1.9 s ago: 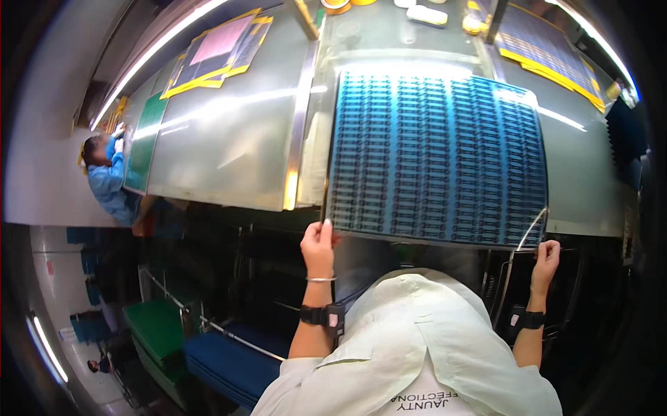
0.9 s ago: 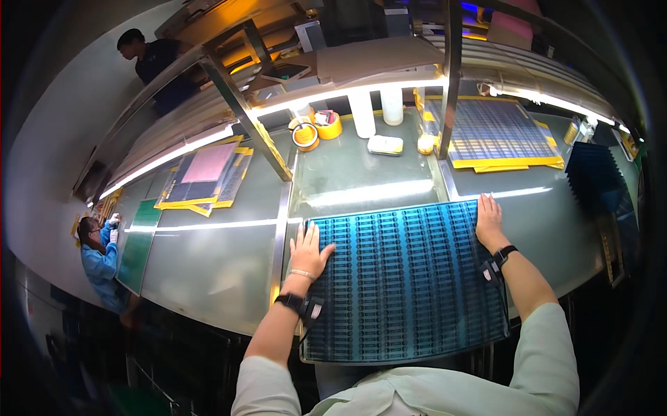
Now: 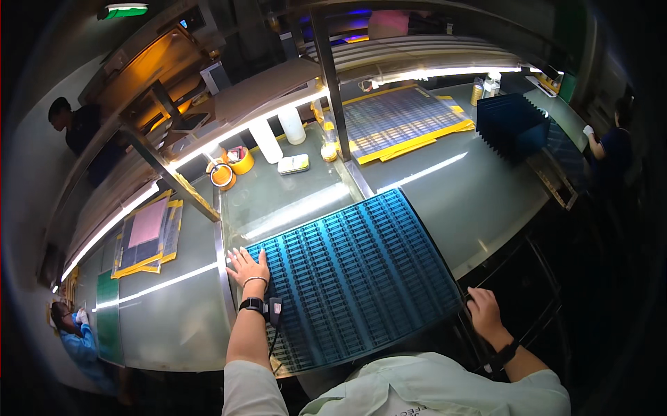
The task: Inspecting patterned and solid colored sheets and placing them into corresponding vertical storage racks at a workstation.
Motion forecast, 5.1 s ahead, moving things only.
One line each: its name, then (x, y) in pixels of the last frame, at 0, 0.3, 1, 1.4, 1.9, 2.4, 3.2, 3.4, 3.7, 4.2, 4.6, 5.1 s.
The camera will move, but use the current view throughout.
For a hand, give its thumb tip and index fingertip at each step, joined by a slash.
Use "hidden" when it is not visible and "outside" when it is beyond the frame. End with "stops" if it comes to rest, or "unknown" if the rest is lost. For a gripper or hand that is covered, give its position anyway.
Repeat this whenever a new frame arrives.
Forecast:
large blue panel with striped circuit film: (349, 281) (347, 282) (401, 92) (404, 2) outside outside hidden hidden hidden hidden hidden hidden
plain blue rectangular panel: hidden hidden hidden hidden (379, 52) (375, 61) (436, 228) stops
plain blue rectangular panel: hidden hidden hidden hidden hidden hidden hidden hidden hidden (543, 300) (566, 284) (442, 229)
clear film with circuit outline pattern: hidden hidden hidden hidden (379, 52) (375, 61) (436, 228) stops
left hand: (263, 254)/(240, 250) (291, 358)/(265, 347) (178, 232)/(188, 209) (341, 312)/(339, 294) (315, 339)/(291, 315) (317, 343)/(291, 315) (300, 341)/(279, 311) (300, 340)/(275, 311) (303, 335)/(281, 308) (304, 331)/(287, 309) (304, 328)/(290, 311) (344, 297)/(362, 294)
right hand: (470, 300)/(470, 287) (457, 286)/(450, 286) (522, 217)/(513, 190) (424, 20)/(419, 17) (419, 97)/(408, 114) (399, 77)/(392, 79) (484, 289)/(474, 295) (510, 308)/(512, 309) (504, 316)/(505, 320) (536, 314)/(534, 319) (580, 312)/(575, 310) (469, 276)/(462, 273)

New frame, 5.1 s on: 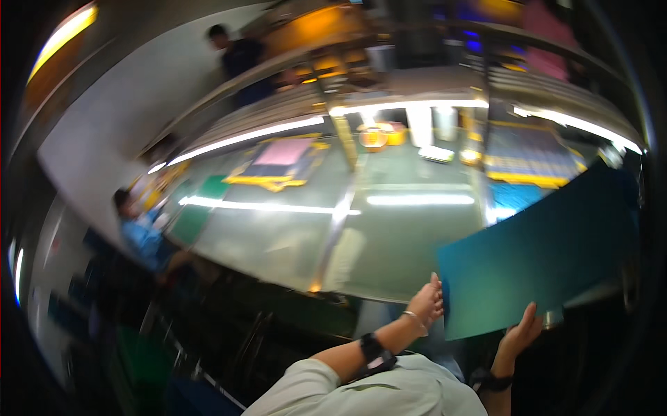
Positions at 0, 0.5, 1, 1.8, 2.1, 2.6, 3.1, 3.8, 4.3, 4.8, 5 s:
plain blue rectangular panel: (513, 200) (513, 200) (513, 200) (541, 255) (579, 254) (538, 264) (539, 253) stops
plain blue rectangular panel: (532, 260) (403, 264) (397, 268) (405, 275) (420, 273) (425, 272) stops
clear film with black block pattern: hidden hidden hidden hidden (574, 255) (537, 265) (542, 258) (538, 216) (494, 253) (420, 270) (418, 272)
clear film with circuit outline pattern: (513, 200) (513, 200) (513, 200) (542, 255) hidden hidden hidden hidden hidden hidden hidden
left hand: (430, 276)/(444, 284) (316, 252)/(317, 263) (310, 244)/(314, 254) (324, 248)/(313, 254) (353, 230)/(345, 221) (514, 293)/(521, 263) (514, 290)/(519, 264) (516, 282)/(513, 259) (431, 223)/(429, 227) (328, 268)/(330, 268) (327, 273)/(329, 273)
right hand: (534, 304)/(529, 301) (502, 332)/(520, 311) (509, 331)/(514, 324) (507, 335)/(517, 317) (599, 313)/(594, 314) (555, 338)/(568, 335) (533, 333)/(533, 332) (607, 295)/(608, 291) (551, 311)/(553, 305) (498, 309)/(502, 311) (496, 310)/(501, 312)

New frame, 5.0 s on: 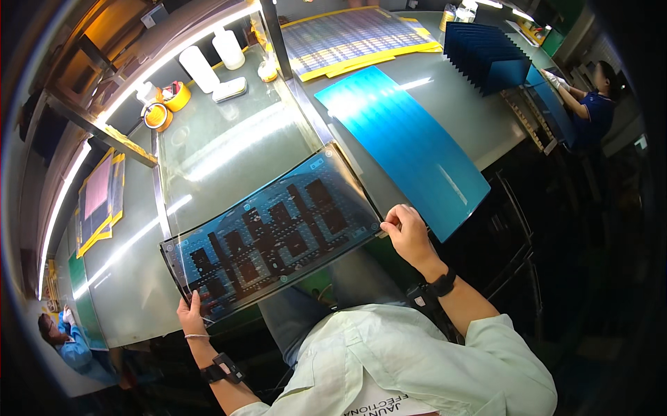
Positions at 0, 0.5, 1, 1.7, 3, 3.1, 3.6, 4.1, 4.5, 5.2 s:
plain blue rectangular panel: (409, 146) (409, 146) (409, 146) (409, 146) (409, 146) (409, 146) (409, 146) (409, 146) (428, 138) (408, 139)
plain blue rectangular panel: (274, 237) (274, 237) (269, 238) (272, 237) (273, 244) (274, 243) (239, 229) (270, 237) (277, 241) (277, 241)
left hand: (195, 292)/(197, 290) (187, 283)/(192, 282) (188, 258)/(177, 249) (193, 254)/(180, 245) (219, 314)/(216, 323) (215, 313)/(225, 320) (123, 279)/(133, 266) (266, 281)/(237, 265) (273, 282)/(241, 272) (343, 215)/(333, 182)
right hand: (385, 224)/(393, 223) (384, 222)/(394, 222) (389, 221)/(399, 220) (360, 182)/(350, 162) (408, 240)/(391, 218) (403, 234)/(384, 214) (361, 143)/(370, 144) (487, 174)/(493, 180) (495, 181)/(490, 176) (420, 245)/(425, 235)

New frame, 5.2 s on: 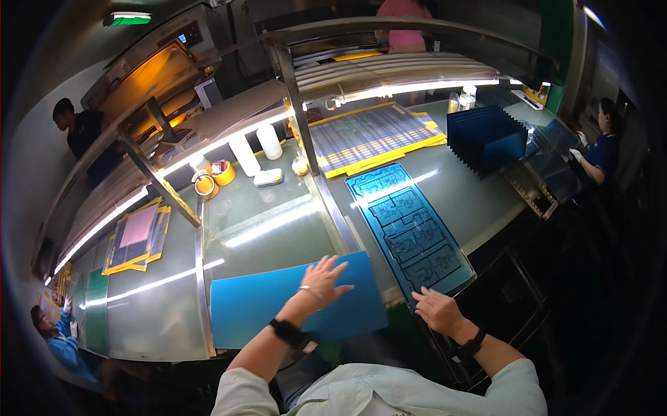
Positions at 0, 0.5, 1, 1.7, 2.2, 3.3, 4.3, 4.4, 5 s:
clear film with circuit outline pattern: (411, 231) (407, 214) (402, 241) (300, 295) (296, 303) (300, 304) (305, 303) stops
left hand: (351, 288)/(344, 262) (415, 280)/(405, 246) (338, 236)/(354, 231) (220, 324)/(219, 326) (210, 337)/(210, 338) (230, 350)/(221, 351) (236, 295)/(220, 284) (235, 295)/(220, 284) (234, 296)/(213, 289)
right hand: (416, 315)/(420, 306) (474, 242)/(470, 246) (505, 261)/(512, 245) (384, 324)/(392, 322) (383, 326)/(392, 321) (397, 309)/(401, 301) (375, 255)/(369, 237) (375, 255)/(369, 237) (411, 322)/(404, 308)

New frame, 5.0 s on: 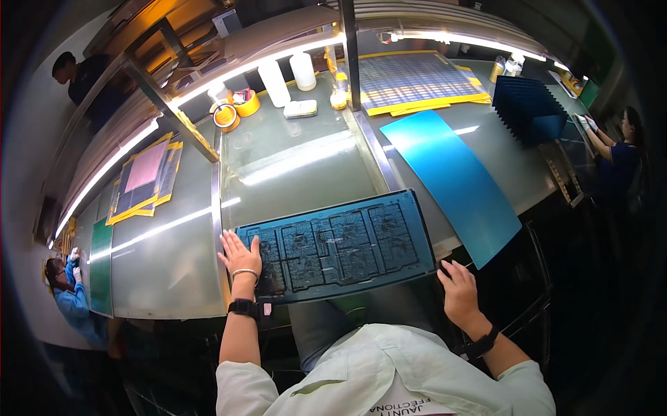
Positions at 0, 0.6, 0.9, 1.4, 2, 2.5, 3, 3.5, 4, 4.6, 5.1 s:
plain blue rectangular panel: (456, 182) (456, 182) (456, 182) (456, 182) (452, 182) (440, 227) (570, 294) (535, 289) (534, 274) (522, 266) hidden
plain blue rectangular panel: (333, 250) (334, 254) (370, 89) outside hidden hidden hidden hidden hidden hidden hidden
clear film with circuit outline pattern: (333, 250) (330, 250) (363, 92) outside hidden hidden hidden hidden hidden hidden hidden
left hand: (255, 242)/(230, 234) (249, 303)/(277, 295) (289, 246)/(300, 193) (341, 288)/(331, 247) (341, 292)/(328, 249) (327, 291)/(321, 245) (316, 287)/(316, 243) (311, 286)/(312, 242) (317, 286)/(316, 243) unknown
right hand: (448, 283)/(443, 268) (426, 279)/(418, 276) (490, 210)/(477, 188) outside (504, 220)/(512, 225) (464, 263)/(455, 263) (541, 313)/(539, 314) (507, 302)/(507, 307) (504, 294)/(503, 298) (501, 284)/(498, 290) (492, 307)/(491, 314)

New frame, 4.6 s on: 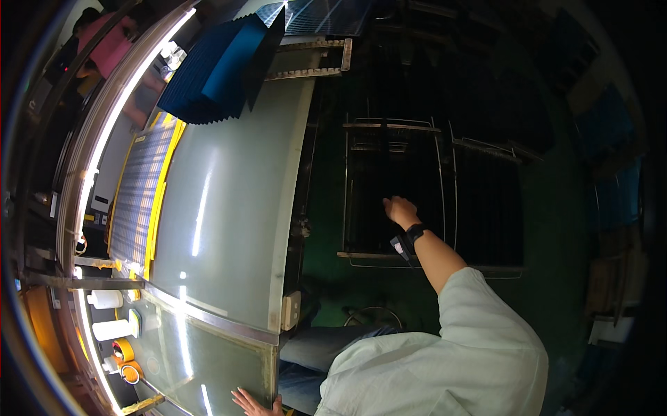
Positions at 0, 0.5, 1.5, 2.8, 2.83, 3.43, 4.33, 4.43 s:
plain blue rectangular panel: hidden hidden (425, 150) (233, 367) stops
right hand: (388, 202)/(394, 207) (412, 209)/(420, 211) (471, 198)/(461, 187) (350, 322)/(346, 321) (355, 316)/(352, 315) (414, 266)/(415, 257) (397, 264)/(407, 264) (397, 265)/(407, 266)

